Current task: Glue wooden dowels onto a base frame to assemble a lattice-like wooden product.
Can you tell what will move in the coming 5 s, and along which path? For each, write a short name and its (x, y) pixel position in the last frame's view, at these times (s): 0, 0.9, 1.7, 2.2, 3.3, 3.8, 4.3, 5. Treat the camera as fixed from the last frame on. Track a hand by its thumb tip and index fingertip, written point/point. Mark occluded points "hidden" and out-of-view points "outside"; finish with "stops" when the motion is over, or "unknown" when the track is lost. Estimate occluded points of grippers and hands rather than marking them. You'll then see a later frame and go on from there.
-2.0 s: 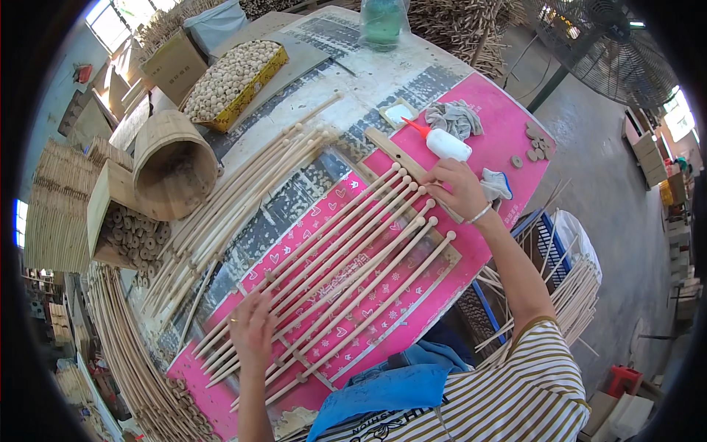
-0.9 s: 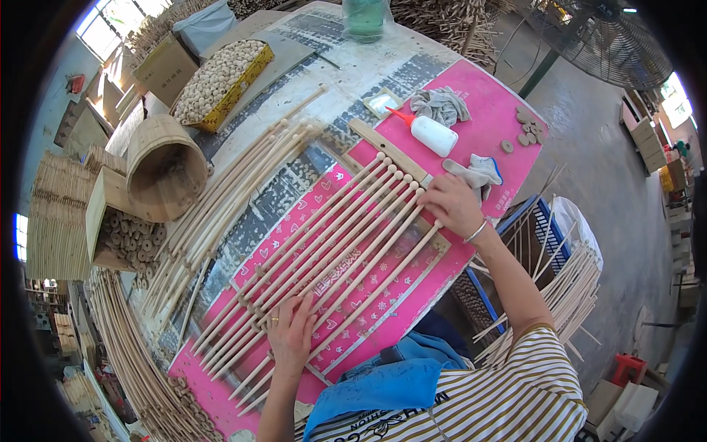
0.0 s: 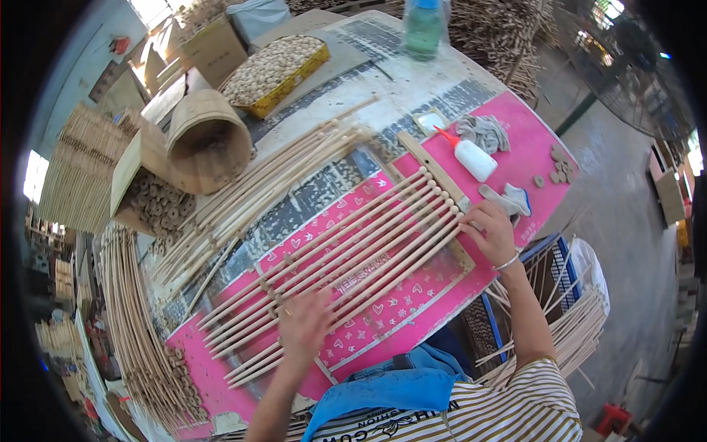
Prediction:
ball-tipped wooden dowel: (345, 301) (343, 285) (343, 285) (343, 285) (343, 285) (343, 285) (343, 285) hidden
left hand: (327, 313)/(326, 289) (261, 245)/(255, 220) (234, 240)/(238, 229) (256, 246)/(264, 235) (255, 212)/(254, 187) (248, 210)/(245, 193) (236, 215)/(244, 193) (349, 332)/(365, 310)
right hand: (465, 227)/(469, 223) (420, 205)/(417, 197) (364, 160)/(352, 144) (394, 171)/(387, 165) (407, 154)/(398, 151) (445, 159)/(437, 155) (468, 187)/(462, 181) (480, 250)/(477, 239)

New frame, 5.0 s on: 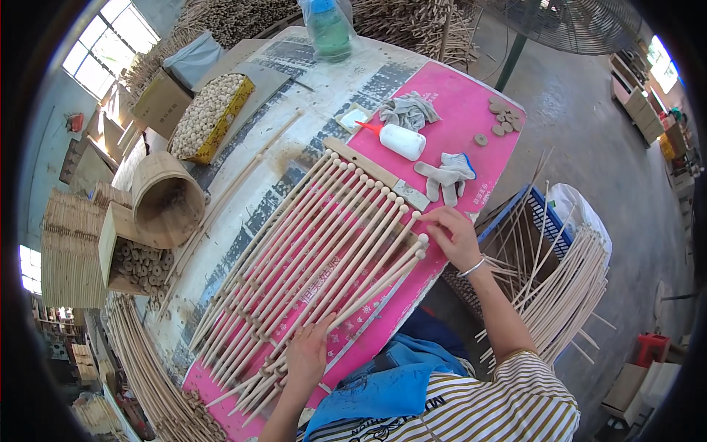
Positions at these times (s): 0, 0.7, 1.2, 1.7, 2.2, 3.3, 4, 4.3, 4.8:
ball-tipped wooden dowel: (223, 196) (223, 196) (223, 196) (223, 196) (223, 196) (223, 196) (231, 188) (238, 200) (248, 225)
ball-tipped wooden dowel: (342, 317) (357, 325) (356, 322) (244, 268) (253, 226) (242, 229) (248, 233) stops
left hand: (324, 339)/(332, 315) (348, 342)/(346, 308) (352, 335)/(349, 301) (240, 293)/(230, 261) (253, 230)/(259, 216) (249, 221)/(259, 202) (235, 196)/(236, 173) (229, 209)/(238, 187) (239, 237)/(248, 217)

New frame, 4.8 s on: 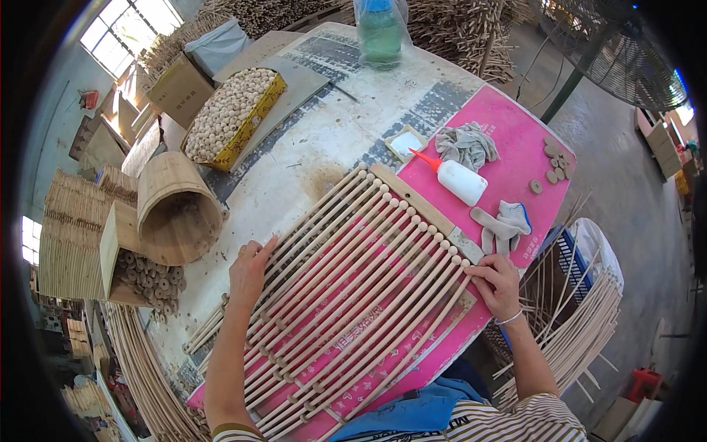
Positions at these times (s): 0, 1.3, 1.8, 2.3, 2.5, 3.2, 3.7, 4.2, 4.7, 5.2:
white glue bottle with red nozzle: (460, 180) (460, 180) (460, 175) (466, 170) (434, 174) (387, 186) (385, 188) (385, 190) (392, 194) (397, 201)
left hand: (262, 260)/(274, 240) (278, 259)/(272, 239) (283, 262)/(269, 242) stops
right hand: (474, 279)/(470, 270) (395, 361)/(372, 336) (462, 190)/(475, 162) (463, 183)/(476, 165) (439, 190)/(447, 164) (396, 200)/(394, 169) (395, 202)/(389, 172) (395, 205)/(391, 175) (400, 209)/(397, 180) (405, 215)/(404, 184)

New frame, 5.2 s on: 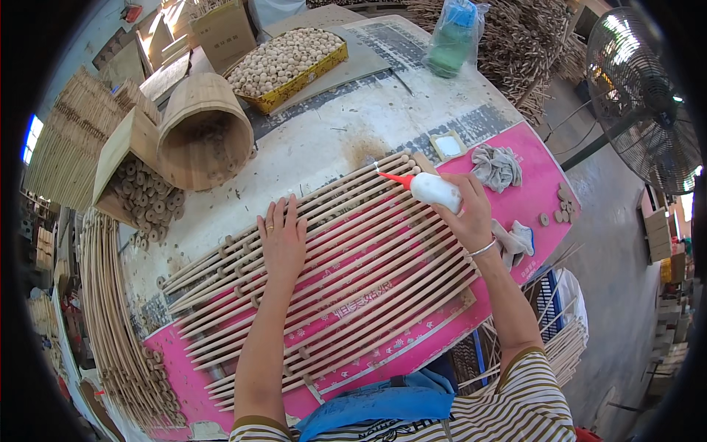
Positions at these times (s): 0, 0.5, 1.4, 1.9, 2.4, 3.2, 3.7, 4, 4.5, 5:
white glue bottle with red nozzle: (433, 191) (437, 197) (444, 213) (449, 222) (453, 230) (458, 241) (460, 250) (466, 255) (469, 261) (469, 268)
right hand: (437, 206)/(446, 178) (439, 212)/(449, 183) (448, 229)/(456, 201) (452, 237)/(462, 209) (456, 246)/(468, 218) (460, 257)/(474, 230) (463, 265)/(476, 239) (466, 270)/(481, 243) (469, 278)/(484, 251) (469, 285)/(485, 258)

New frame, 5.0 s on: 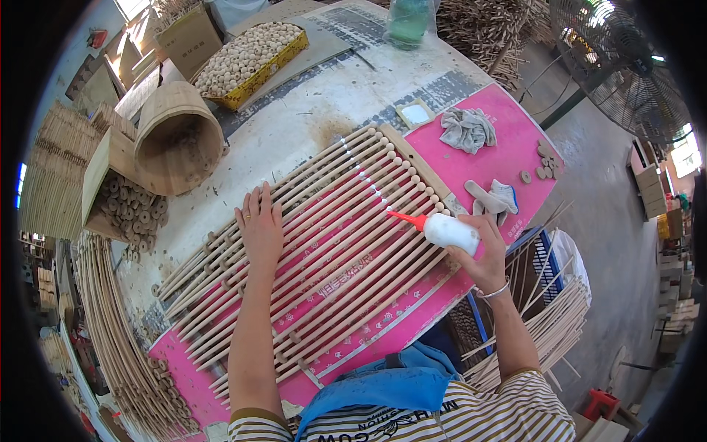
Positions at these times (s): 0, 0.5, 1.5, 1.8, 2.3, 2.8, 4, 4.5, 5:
white glue bottle with red nozzle: (449, 232) (454, 240) (469, 257) (467, 259) (472, 266) hidden (489, 290) (496, 210) (454, 149)
right hand: (452, 249)/(464, 220) (456, 257)/(468, 227) (468, 274)/(483, 245) (467, 277)/(483, 248) (471, 282)/(486, 255) unknown

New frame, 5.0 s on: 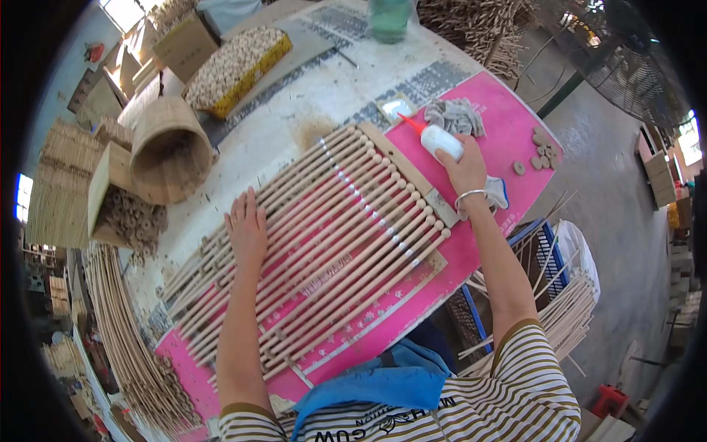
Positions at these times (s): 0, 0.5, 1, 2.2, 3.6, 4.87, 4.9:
ball-tipped wooden dowel: (336, 318) (336, 318) (324, 333) (342, 335) (369, 314) (362, 315) (362, 317)
left hand: (260, 210)/(249, 189) (239, 238)/(225, 215) (290, 365)/(283, 356) (267, 400)/(270, 391) (301, 368)/(298, 359) (295, 357)/(292, 346) (295, 355)/(292, 345)
right hand: (440, 153)/(458, 137) (455, 232)/(450, 225) (362, 342)/(362, 340) (376, 314)/(363, 300) (417, 272)/(422, 269) (435, 268)/(435, 254) (436, 269)/(437, 254)

